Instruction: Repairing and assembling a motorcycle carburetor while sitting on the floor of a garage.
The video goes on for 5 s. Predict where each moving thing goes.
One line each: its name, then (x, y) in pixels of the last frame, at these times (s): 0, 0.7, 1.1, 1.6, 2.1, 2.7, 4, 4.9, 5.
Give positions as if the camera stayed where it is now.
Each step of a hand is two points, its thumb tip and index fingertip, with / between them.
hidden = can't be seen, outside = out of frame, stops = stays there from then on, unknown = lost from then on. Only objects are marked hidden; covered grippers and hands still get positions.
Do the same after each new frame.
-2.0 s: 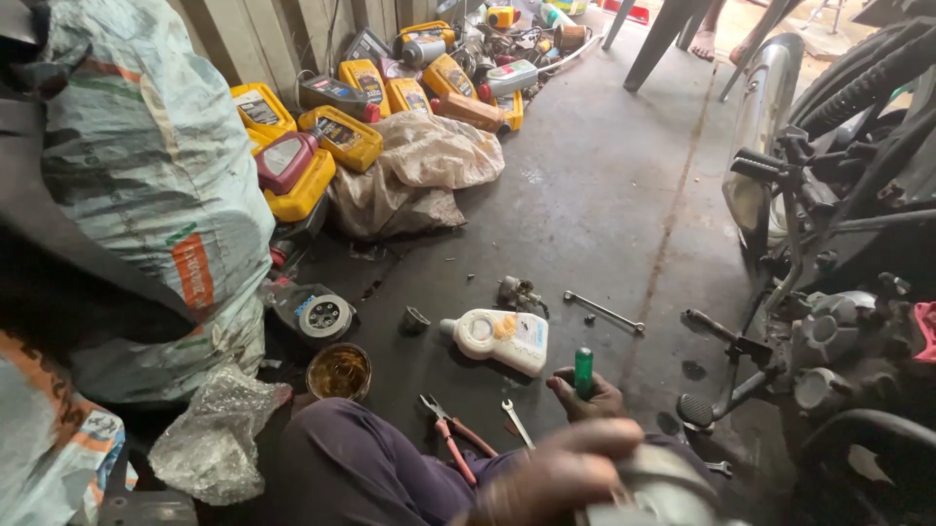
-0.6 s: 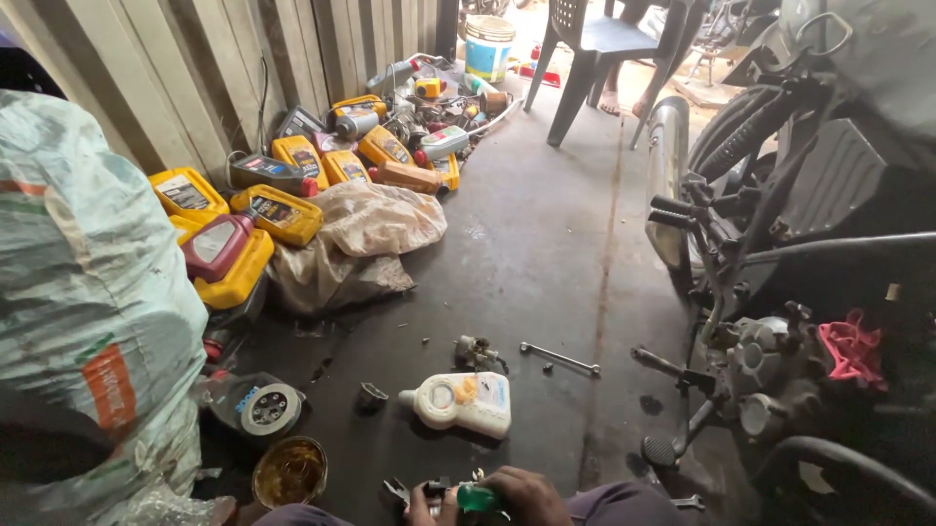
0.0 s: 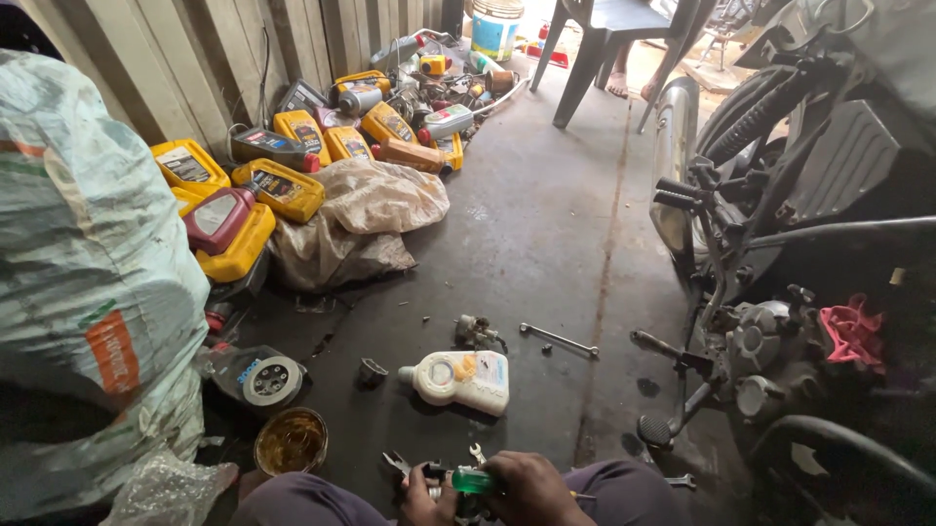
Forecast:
left hand: (456, 477)/(435, 465) (454, 472)/(436, 464) (457, 471)/(438, 464) (453, 472)/(429, 462) (451, 467)/(426, 458) (453, 462)/(426, 446) (456, 477)/(434, 463) stops
right hand: (487, 492)/(488, 480) (483, 496)/(481, 474) (487, 492)/(484, 477) (478, 492)/(484, 482) (474, 489)/(472, 474) (493, 461)/(494, 461) (484, 513)/(481, 482) (489, 495)/(495, 485) (489, 499)/(495, 486)

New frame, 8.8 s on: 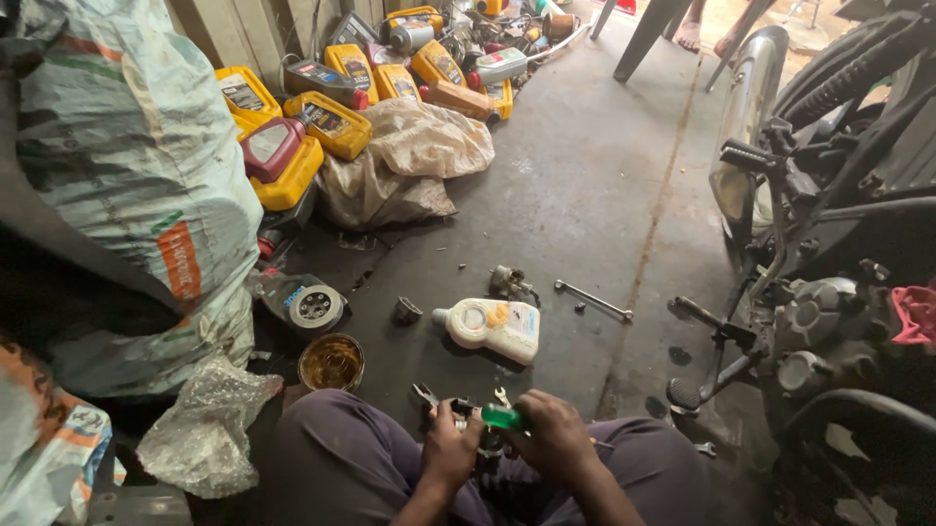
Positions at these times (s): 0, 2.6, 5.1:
metal carburetor body: (475, 428) (521, 486) hidden
green-handled screwdriver: (505, 418) hidden (602, 397)
left hand: (480, 411)/(462, 407) (517, 465)/(491, 456) unknown

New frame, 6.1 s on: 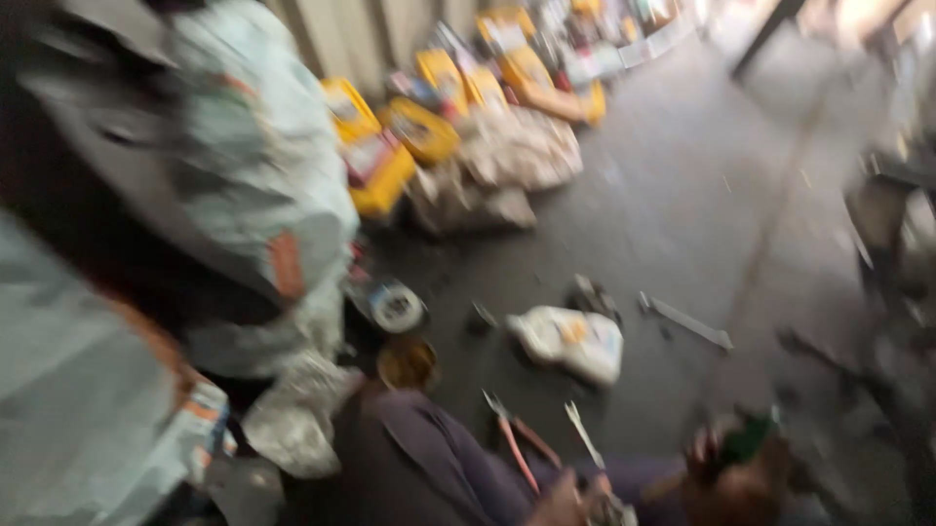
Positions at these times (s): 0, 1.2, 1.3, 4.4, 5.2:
metal carburetor body: (605, 508) (603, 470) (603, 468) hidden hidden
green-handled screwdriver: (736, 443) (737, 414) (736, 411) hidden hidden
left hand: (596, 505)/(569, 498) (607, 442)/(583, 441) (607, 441)/(584, 441) unknown

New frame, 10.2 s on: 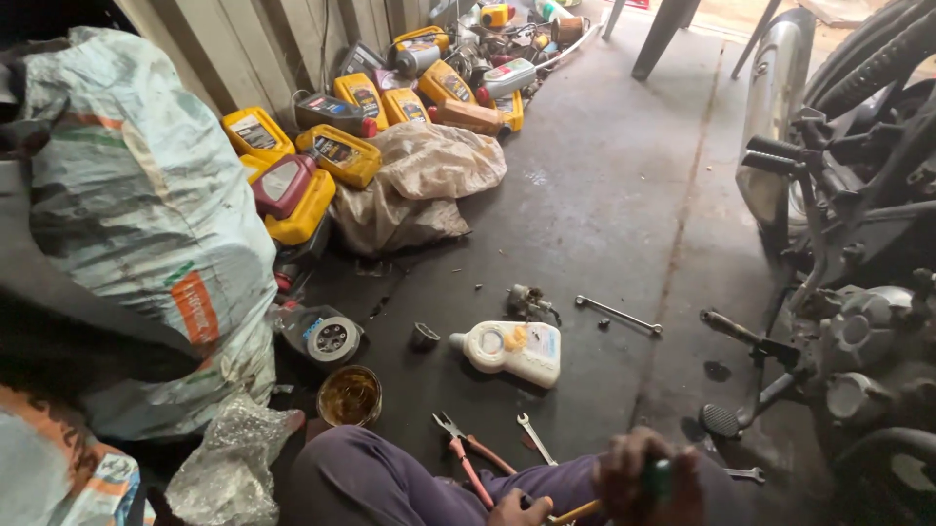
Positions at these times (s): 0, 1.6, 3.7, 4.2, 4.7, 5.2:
metal carburetor body: hidden (537, 519) outside outside stops
green-handled screwdriver: (649, 479) (642, 462) (652, 498) (658, 501) (644, 508) (639, 507)
right hand: (684, 480)/(628, 492) (675, 460)/(637, 480) (665, 520)/outside (681, 487)/(654, 516) (669, 502)/(642, 523) (651, 508)/(630, 523)

